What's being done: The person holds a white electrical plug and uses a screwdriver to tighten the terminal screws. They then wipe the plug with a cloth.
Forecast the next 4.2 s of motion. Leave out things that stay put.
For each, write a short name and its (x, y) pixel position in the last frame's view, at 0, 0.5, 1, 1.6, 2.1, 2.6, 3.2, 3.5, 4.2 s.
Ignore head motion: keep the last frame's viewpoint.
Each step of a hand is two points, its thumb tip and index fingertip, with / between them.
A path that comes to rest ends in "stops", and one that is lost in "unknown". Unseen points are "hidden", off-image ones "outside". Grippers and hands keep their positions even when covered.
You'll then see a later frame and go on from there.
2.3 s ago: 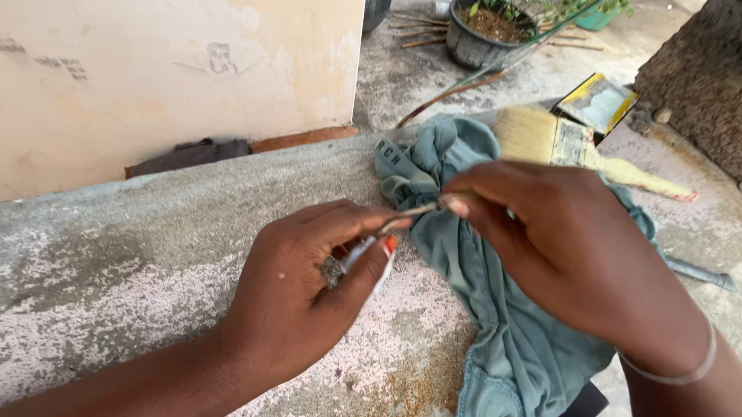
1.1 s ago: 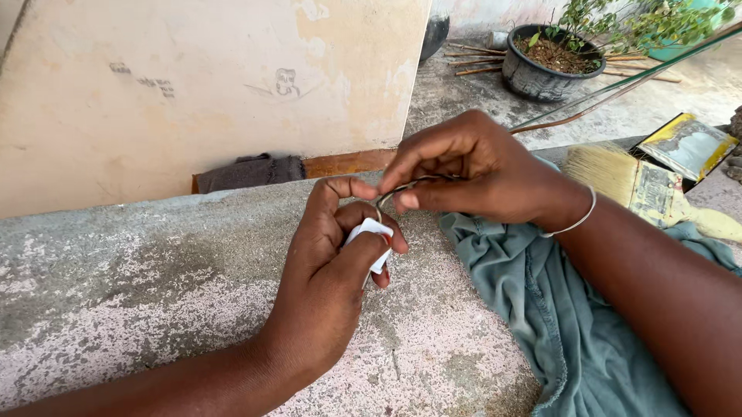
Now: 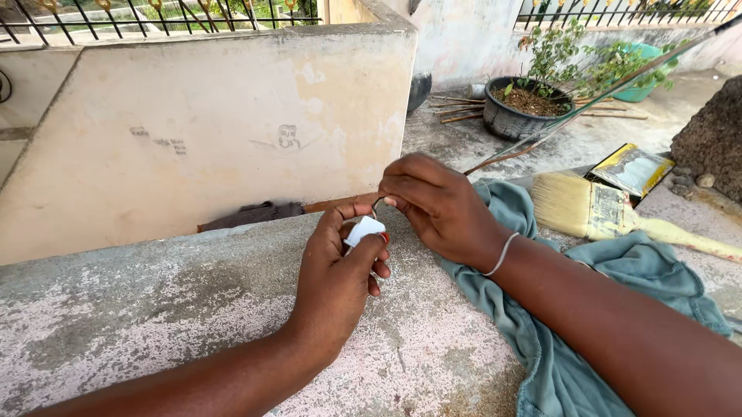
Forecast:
white two-pin electrical plug: (364, 232) (361, 239) (370, 241) (374, 267) (374, 264) (368, 247) (362, 240) (360, 237) (354, 233)
thin twisted electrical wire: (378, 203) (394, 212) (402, 214) (400, 223) (388, 227) (388, 220) (389, 215) (392, 214) (387, 209)
left hand: (380, 241)/(374, 217) (390, 240)/(390, 240) (395, 236)/(404, 232) (370, 232)/(387, 252) (373, 229)/(385, 233) (386, 231)/(389, 227) (391, 234)/(383, 222) (390, 232)/(386, 221) (382, 227)/(383, 216)
right hand: (387, 201)/(382, 188) (407, 207)/(401, 197) (420, 209)/(414, 199) (412, 222)/(394, 203) (405, 226)/(398, 219) (406, 215)/(399, 207) (408, 210)/(405, 205) stops

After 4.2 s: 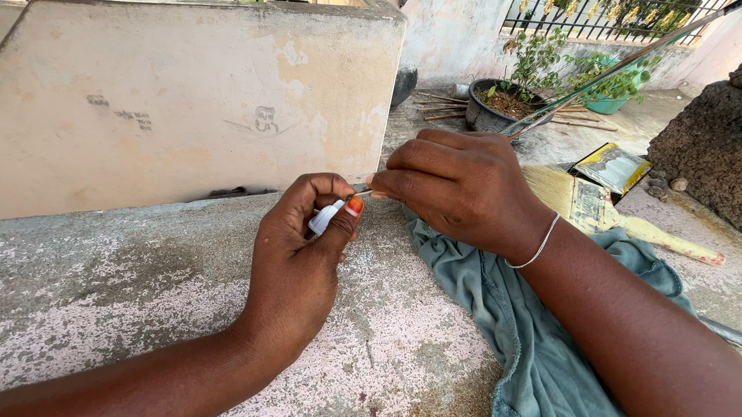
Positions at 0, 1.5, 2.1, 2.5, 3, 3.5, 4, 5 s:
white two-pin electrical plug: (326, 218) (336, 232) (335, 224) (336, 224) (349, 234) (347, 229) (347, 214) (345, 226)
left hand: (357, 212)/(359, 200) (361, 218)/(369, 214) (368, 223)/(370, 214) (368, 224)/(370, 210) (347, 210)/(369, 222) (342, 206)/(368, 204) (358, 238)/(368, 191) (355, 246)/(368, 213)
right hand: (382, 195)/(381, 183) (393, 196)/(379, 193) (393, 197)/(379, 182) (405, 201)/(383, 188) (405, 198)/(377, 183) (386, 193)/(386, 183) (390, 203)/(392, 195) (390, 237)/(370, 224)

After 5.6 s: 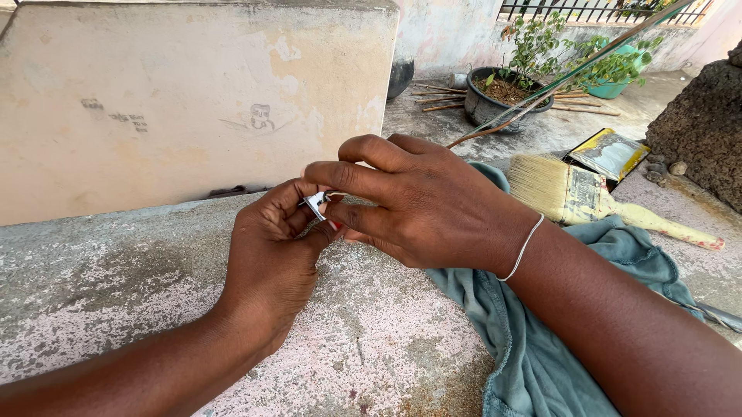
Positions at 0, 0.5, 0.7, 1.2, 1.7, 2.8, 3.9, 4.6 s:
white two-pin electrical plug: (317, 205) (345, 209) (348, 203) (347, 205) (362, 180) (389, 205) (387, 193) (389, 200)
thin twisted electrical wire: (334, 193) (349, 182) (362, 180) (392, 173) (422, 167) hidden hidden hidden
left hand: (338, 224)/(341, 198) (355, 239)/(349, 172) (364, 230)/(354, 178) (359, 237)/(347, 177) (339, 225)/(342, 180) (365, 234)/(376, 215) (357, 231)/(368, 210) (361, 241)/(373, 220)
right hand: (346, 245)/(333, 218) (370, 190)/(357, 184) (381, 185)/(364, 175) (364, 216)/(348, 184) (374, 184)/(353, 160) (396, 225)/(371, 198) (395, 208)/(369, 180) (413, 210)/(374, 191)

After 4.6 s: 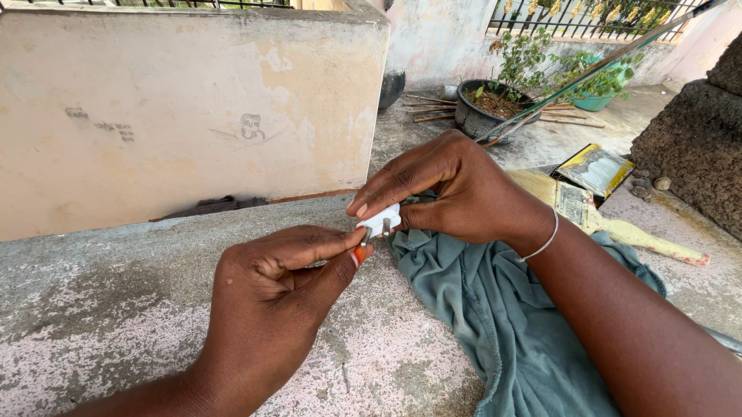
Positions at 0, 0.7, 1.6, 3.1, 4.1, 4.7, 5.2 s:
white two-pin electrical plug: (380, 220) (384, 223) (382, 223) (368, 227) (365, 234) (367, 267) (365, 266)
left hand: (351, 263)/(363, 241) (359, 266)/(371, 238) (359, 270)/(370, 242) (338, 242)/(345, 211) (358, 265)/(361, 212) (373, 297)/(387, 248) (371, 290)/(389, 241)
right hand: (405, 230)/(364, 211) (403, 225)/(363, 218) (397, 226)/(364, 217) (375, 247)/(351, 213) (378, 231)/(357, 215) (387, 261)/(355, 239) (381, 265)/(347, 240)

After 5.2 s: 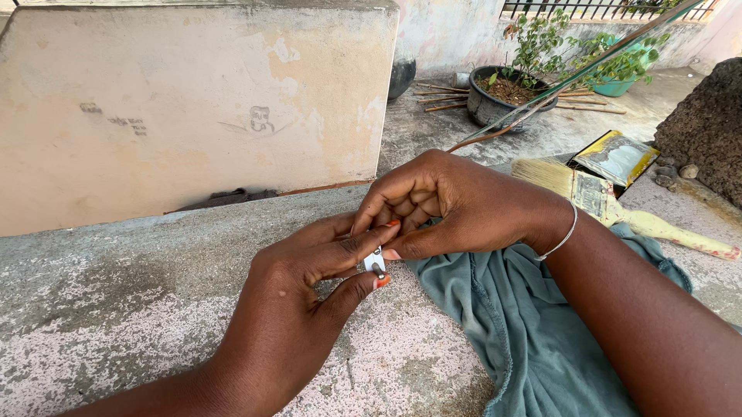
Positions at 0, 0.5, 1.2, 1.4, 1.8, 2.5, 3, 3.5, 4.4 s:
white two-pin electrical plug: (374, 261) (372, 268) (373, 267) (373, 267) (372, 267) (372, 270) (348, 229) (347, 220) hidden
thin twisted electrical wire: hidden hidden hidden hidden hidden hidden (393, 196) (370, 201) hidden
left hand: (380, 285)/(399, 235) (375, 291)/(387, 254) (376, 295)/(391, 254) (375, 294)/(391, 250) (373, 292)/(389, 252) (377, 292)/(390, 255) (355, 256)/(369, 209) (331, 249)/(348, 203) (457, 140)/(465, 121)
right hand: (390, 259)/(356, 234) (388, 275)/(361, 253) (389, 270)/(360, 249) (394, 271)/(361, 250) (391, 272)/(363, 251) (392, 275)/(365, 253) (381, 231)/(345, 196) (378, 208)/(364, 203) (445, 154)/(454, 152)

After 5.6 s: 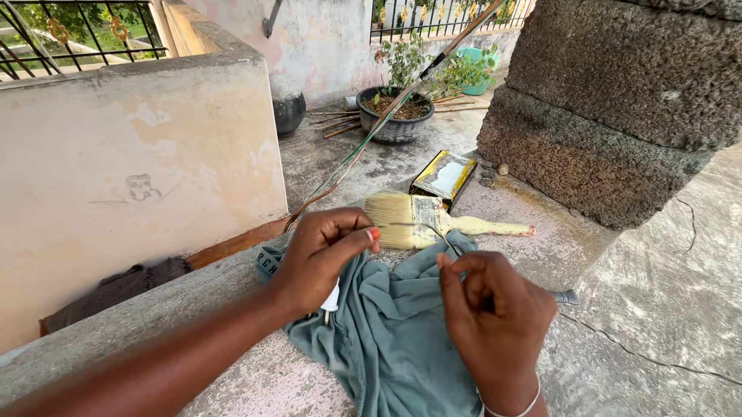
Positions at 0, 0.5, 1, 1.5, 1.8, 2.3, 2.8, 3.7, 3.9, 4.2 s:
white two-pin electrical plug: (330, 298) (330, 301) (330, 305) hidden hidden hidden (352, 309) (359, 288) (361, 289) (372, 294)
thin twisted electrical wire: (427, 228) (425, 256) (418, 213) (432, 267) (441, 252) (420, 258) (431, 277) (430, 264) (429, 256) (443, 266)
left hand: (373, 232)/(378, 248) (368, 267)/(370, 265) (355, 217)/(362, 222) (380, 262)/(392, 262) (379, 269)/(405, 263) (386, 265)/(408, 266) (382, 284)/(409, 279) (364, 275)/(398, 243) (366, 271)/(398, 240) (377, 276)/(400, 243)
right hand: (427, 277)/(438, 267) (395, 294)/(398, 259) (368, 349)/(373, 261) (435, 275)/(405, 269) (460, 273)/(433, 244) (442, 282)/(433, 242) (470, 265)/(456, 258) (485, 265)/(473, 245) (450, 273)/(440, 243) (410, 308)/(398, 267)

